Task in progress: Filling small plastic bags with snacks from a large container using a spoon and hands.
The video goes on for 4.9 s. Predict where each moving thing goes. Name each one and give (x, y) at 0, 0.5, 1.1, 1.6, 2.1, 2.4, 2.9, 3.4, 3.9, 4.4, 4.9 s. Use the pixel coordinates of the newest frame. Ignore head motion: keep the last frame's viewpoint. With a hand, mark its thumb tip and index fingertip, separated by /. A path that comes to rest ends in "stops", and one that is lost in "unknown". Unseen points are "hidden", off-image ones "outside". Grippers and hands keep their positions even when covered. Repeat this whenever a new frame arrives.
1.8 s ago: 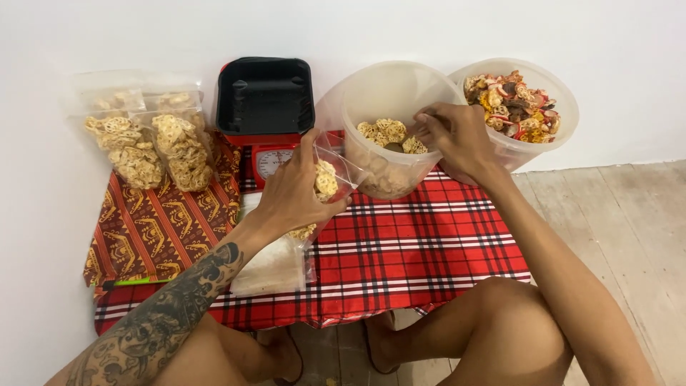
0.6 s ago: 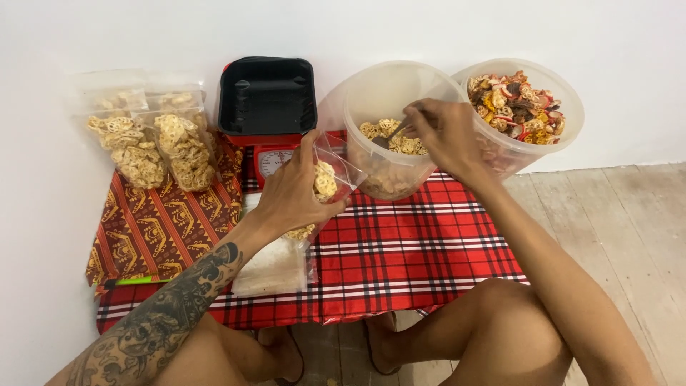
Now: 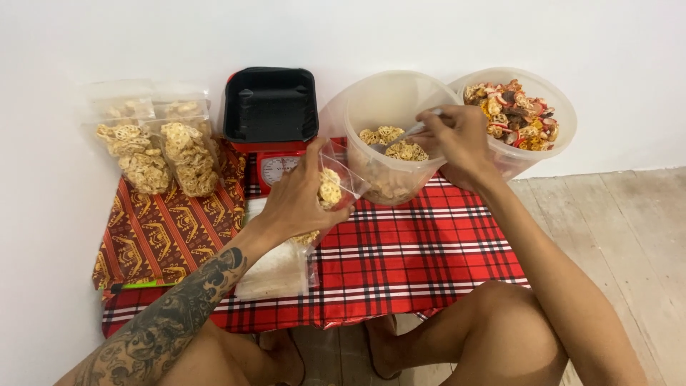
small clear zip bag of snacks: (328, 197) (343, 205) (337, 202) (340, 201) (342, 192) (339, 189) (340, 186) (339, 186) (338, 185) (337, 182) (341, 179)
metal spoon: (405, 134) (443, 122) (370, 164) (424, 136) (430, 151) (426, 143) (420, 145) (425, 138) (428, 128) (420, 128) (381, 147)
left hand: (350, 217)/(327, 139) (365, 225)/(343, 151) (362, 219)/(328, 154) (362, 225)/(321, 166) (356, 222)/(329, 176) (352, 221)/(324, 171) (354, 219)/(325, 163) (356, 220)/(326, 165) (355, 217)/(323, 163) (347, 213)/(325, 158) (345, 209)/(326, 160)
right hand: (416, 116)/(410, 120) (483, 100)/(472, 100) (382, 158)/(381, 152) (431, 122)/(432, 122) (418, 134)/(423, 137) (420, 137)/(425, 146) (414, 138)/(415, 146) (439, 116)/(435, 126) (463, 109)/(453, 112) (457, 101)/(447, 107) (395, 134)/(391, 140)

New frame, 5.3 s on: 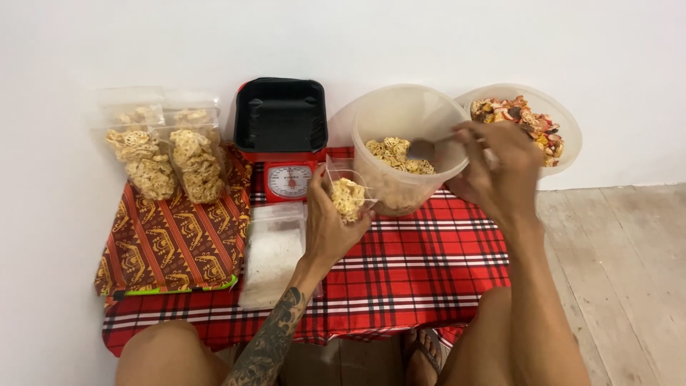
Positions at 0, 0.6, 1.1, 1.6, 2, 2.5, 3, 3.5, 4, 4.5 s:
small clear zip bag of snacks: (347, 197) (345, 203) (342, 215) (343, 214) (349, 207) (353, 203) (352, 203) (359, 209) (329, 202) (329, 202)
metal spoon: (439, 144) hidden hidden hidden hidden hidden hidden hidden hidden (421, 167)
left hand: (371, 217)/(325, 166) (379, 223)/(321, 171) (336, 223)/(332, 191) (334, 203)/(337, 198) (318, 188)/(321, 185) (316, 181)/(318, 169) (348, 223)/(323, 170) (359, 232)/(319, 166) (358, 230)/(299, 170) (359, 225)/(304, 170)
right hand: (462, 131)/(457, 130) (414, 179)/(410, 158) (376, 210)/(371, 206) (373, 204)/(369, 201) (391, 190)/(386, 188) (386, 192)/(376, 190) (380, 196)/(371, 196) (378, 194)/(373, 196) (409, 181)/(417, 153) (416, 163)/(414, 165)

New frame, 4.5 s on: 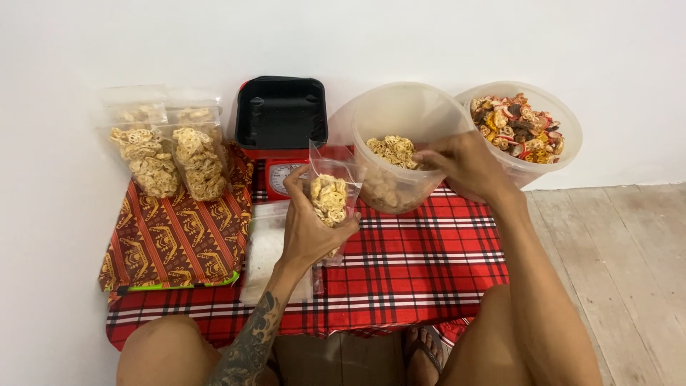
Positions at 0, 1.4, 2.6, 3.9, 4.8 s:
metal spoon: (420, 164) (406, 153) (427, 143) (403, 153) (439, 133)
left hand: (359, 222)/(304, 167) (356, 223)/(312, 165) (359, 228)/(318, 168) (358, 223)/(318, 164) (364, 229)/(326, 169)
right hand: (416, 160)/(414, 162) (414, 135)/(408, 141) (458, 118)/(448, 125) (404, 142)/(399, 143) (478, 110)/(465, 116)

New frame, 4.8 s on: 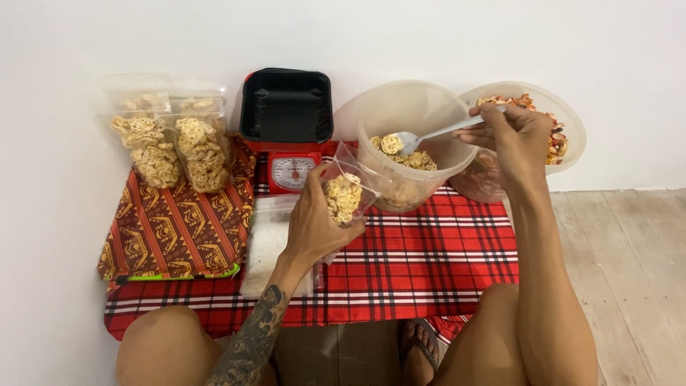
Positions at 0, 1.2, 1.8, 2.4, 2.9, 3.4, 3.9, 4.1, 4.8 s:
small clear zip bag of snacks: (344, 195) (344, 198) (349, 212) (349, 197) (349, 199) (348, 206) (351, 216) (350, 217) (352, 208)
left hand: (367, 225)/(330, 163) (377, 216)/(324, 164) (322, 204)/(325, 198) (324, 184)/(327, 175) (326, 190)/(320, 167) (360, 223)/(352, 177) (358, 214)/(359, 194) (357, 212)/(358, 199) (337, 214)/(337, 190)
right hand: (485, 109)/(472, 114) (412, 151)/(414, 169) (375, 201)/(374, 201) (385, 186)/(383, 191) (378, 192)/(373, 193) (369, 212)/(368, 186) (365, 207)/(359, 194) (365, 205)/(360, 197) (373, 202)/(369, 188)

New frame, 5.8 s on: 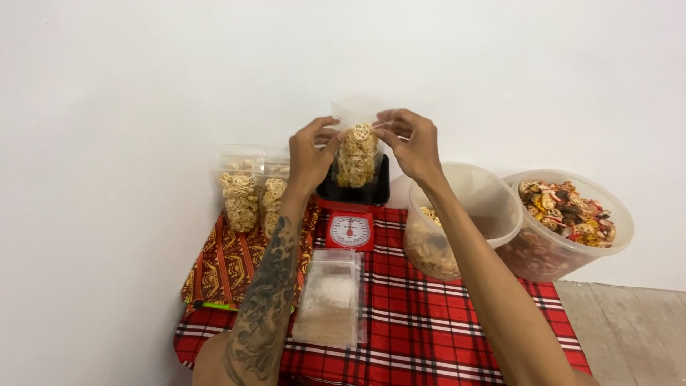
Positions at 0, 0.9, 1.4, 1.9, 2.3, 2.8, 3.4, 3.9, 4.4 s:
small clear zip bag of snacks: (358, 150) (357, 154) (388, 196) (398, 270) (403, 267) (408, 274) (405, 269) stops
left hand: (341, 133)/(337, 120) (343, 139)/(338, 126) (379, 190)/(371, 170) (385, 276)/(387, 251) (414, 286)/(408, 246) (415, 296)/(411, 250) (412, 283)/(406, 242) (414, 283)/(409, 244) (412, 289)/(410, 251)
right hand: (373, 129)/(378, 113) (376, 135)/(378, 117) (417, 184)/(421, 169) (421, 264)/(418, 258) (422, 275)/(419, 252) (419, 287)/(418, 252) (434, 264)/(429, 258) (428, 266)/(423, 257) (427, 274)/(423, 263)

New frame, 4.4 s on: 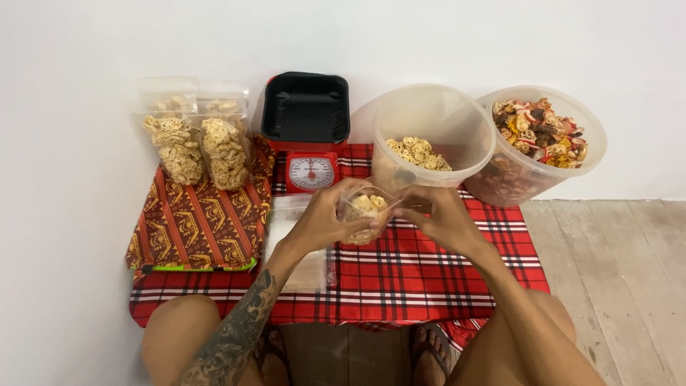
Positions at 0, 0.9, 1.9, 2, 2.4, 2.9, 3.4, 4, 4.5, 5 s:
left hand: (376, 231)/(372, 189) (379, 219)/(378, 200) (369, 211)/(371, 207) (368, 207)/(369, 204) (380, 208)/(375, 206) (382, 212)/(376, 207) (375, 212)/(365, 208) (361, 208)/(359, 201) (369, 206)/(364, 206) (358, 222)/(353, 211)
right hand: (392, 213)/(388, 201) (387, 217)/(379, 199) (387, 211)/(383, 203) (393, 208)/(389, 200) (385, 207)/(382, 202) (386, 212)/(383, 208) (383, 213)/(383, 206) (388, 210)/(384, 206) (378, 214)/(376, 210) (375, 216)/(375, 214)

